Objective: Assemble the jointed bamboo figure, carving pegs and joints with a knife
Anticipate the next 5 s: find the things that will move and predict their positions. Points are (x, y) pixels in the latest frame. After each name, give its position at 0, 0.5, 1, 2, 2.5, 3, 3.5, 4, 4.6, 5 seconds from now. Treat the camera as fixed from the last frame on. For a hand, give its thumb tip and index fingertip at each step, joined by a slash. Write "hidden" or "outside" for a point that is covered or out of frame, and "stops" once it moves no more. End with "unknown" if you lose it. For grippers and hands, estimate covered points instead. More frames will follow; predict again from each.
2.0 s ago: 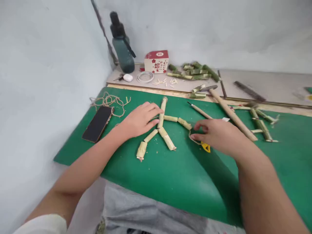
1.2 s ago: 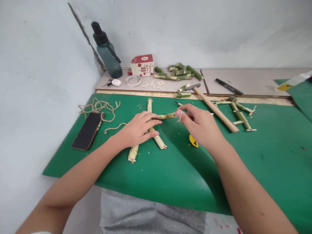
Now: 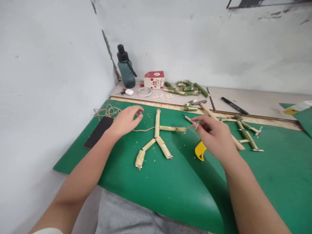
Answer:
jointed bamboo figure: (157, 133) (157, 133) (157, 133) (156, 136) (155, 136) (152, 134) (152, 134) (152, 134) (143, 131) (144, 129)
length of threading twine: (191, 125) (195, 127) (194, 126) (188, 127) (190, 125) (191, 124) (187, 128) (192, 127) (193, 124) (201, 133)
left hand: (142, 114)/(143, 112) (151, 126)/(153, 125) (147, 129)/(147, 131) (164, 128)/(165, 118) (177, 132)/(175, 130) (155, 114)/(156, 106) (119, 113)/(124, 114) (134, 123)/(137, 120) (132, 108)/(134, 106) (141, 115)/(145, 114)
right hand: (194, 124)/(191, 122) (207, 122)/(203, 110) (211, 115)/(212, 109) (194, 125)/(191, 120) unknown

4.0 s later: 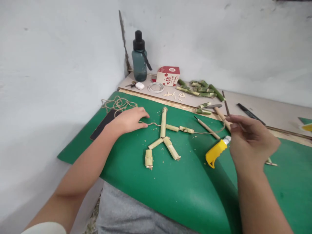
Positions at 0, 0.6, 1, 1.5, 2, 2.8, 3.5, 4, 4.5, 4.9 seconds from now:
jointed bamboo figure: (163, 134) (158, 132) (162, 131) (166, 132) (157, 130) (154, 133) (158, 130) stops
yellow utility knife: (217, 151) (217, 151) (217, 151) (217, 151) (217, 151) (217, 151) (220, 159) (223, 138) (222, 143) (221, 143)
length of threading twine: (210, 133) (217, 131) (227, 143) (214, 144) (220, 140) (215, 136) (197, 131) (196, 132) (193, 129) (193, 132)
left hand: (144, 120)/(147, 117) (146, 104)/(148, 103) (156, 113)/(159, 113) (152, 109)/(156, 101) (182, 138)/(182, 135) (197, 139)/(193, 141) (195, 133)/(194, 137) (192, 128)/(194, 128) (190, 126)/(188, 130) (192, 126)/(185, 135)
right hand: (232, 124)/(231, 116) (267, 128)/(268, 122) outside (262, 132)/(259, 126) outside/(306, 129) (277, 123)/(262, 126) (206, 146)/(214, 151) (218, 143)/(220, 140) (206, 141)/(207, 144) (204, 143)/(206, 141)

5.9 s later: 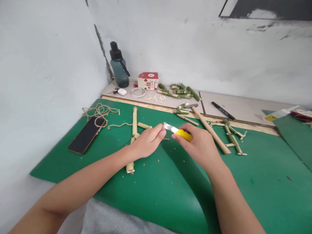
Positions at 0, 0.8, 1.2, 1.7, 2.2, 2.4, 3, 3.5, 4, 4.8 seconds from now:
yellow utility knife: (182, 133) (182, 128) (175, 128) (175, 133) (177, 135) (179, 136) (174, 135) (176, 130) (191, 122) (184, 131)
length of threading twine: (165, 125) (165, 122) (164, 124) (161, 123) (161, 127) (161, 127) (161, 131) (162, 125) (160, 134) (158, 124)
left hand: (167, 130)/(159, 137) (166, 126)/(156, 133) (166, 128)/(157, 135) (166, 131)/(157, 139) (166, 137)/(153, 142) (164, 137)/(150, 139) (166, 139)/(150, 143) (166, 130)/(153, 138) (169, 141)/(153, 146) (169, 144)/(168, 143)
right hand: (174, 133)/(179, 133) (175, 126)/(179, 123) (170, 127)/(174, 125) (169, 133)/(167, 128) (171, 135)/(168, 131) (172, 136)/(169, 133) (169, 136)/(166, 130) (172, 129)/(172, 125) (190, 122)/(189, 121) (176, 130)/(176, 123)

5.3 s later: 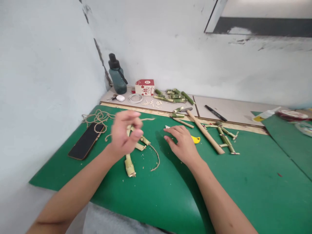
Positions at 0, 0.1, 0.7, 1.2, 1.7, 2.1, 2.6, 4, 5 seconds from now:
jointed bamboo figure: (131, 144) (131, 144) (131, 144) (131, 144) (131, 144) (112, 151) (102, 168) (216, 141) (214, 144)
length of threading twine: (158, 157) (158, 157) (158, 157) (158, 157) (157, 151) (156, 141) (147, 122) (227, 125) (260, 158)
short twine offcut: (145, 120) (109, 134) hidden hidden hidden hidden hidden hidden hidden
left hand: (141, 132)/(135, 115) (99, 123)/(82, 123) (73, 209)/(72, 205) (54, 215)/(62, 205) (114, 135)/(115, 133) (121, 139)/(119, 131) (140, 117)/(143, 121) (86, 192)/(86, 183) (64, 210)/(67, 200)
right hand: (166, 135)/(163, 131) (165, 136)/(162, 133) (168, 133)/(165, 131) (152, 149)/(154, 147) (159, 140)/(156, 142) (154, 132)/(151, 130) (142, 132)/(138, 120) (230, 129)/(229, 129) (161, 151)/(164, 139)

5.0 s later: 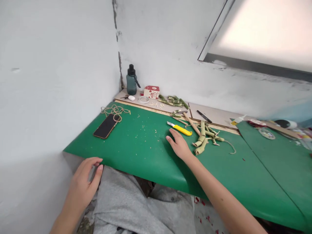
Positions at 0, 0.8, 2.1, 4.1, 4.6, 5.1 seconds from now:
left hand: (100, 166)/(101, 162) (95, 171)/(96, 166) (98, 166)/(101, 162) (11, 193)/outside (112, 169)/(108, 148) outside/(159, 216)
right hand: (166, 137)/(166, 131) (150, 116)/(145, 115) (172, 146)/(170, 137) (113, 163)/(117, 149) unknown

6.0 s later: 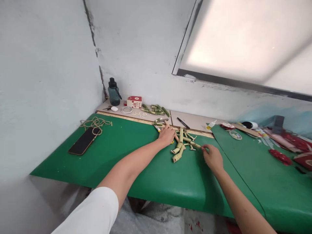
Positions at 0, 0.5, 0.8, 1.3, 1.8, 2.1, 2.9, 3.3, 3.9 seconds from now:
jointed bamboo figure: (180, 143) (177, 140) (159, 142) (114, 154) (129, 136) stops
length of threading twine: (203, 148) (210, 135) (199, 139) (153, 136) (148, 130) (152, 129) stops
short pale bamboo piece: hidden hidden hidden hidden (151, 142) (151, 142) (148, 143) (143, 146) (141, 143)
left hand: (175, 134)/(175, 135) (173, 124)/(170, 131) (137, 125)/(130, 137) (108, 128)/(107, 138) (124, 124)/(125, 128) (122, 126)/(123, 123) (131, 148)/(134, 147) (134, 147)/(133, 149) (136, 141)/(135, 144)
right hand: (203, 148)/(201, 149) (210, 136)/(211, 137) (205, 138)/(207, 138) (156, 134)/(159, 135) (150, 128)/(150, 128) (154, 128)/(153, 126) (149, 145)/(147, 142) (144, 147)/(140, 144) (142, 145)/(138, 142)

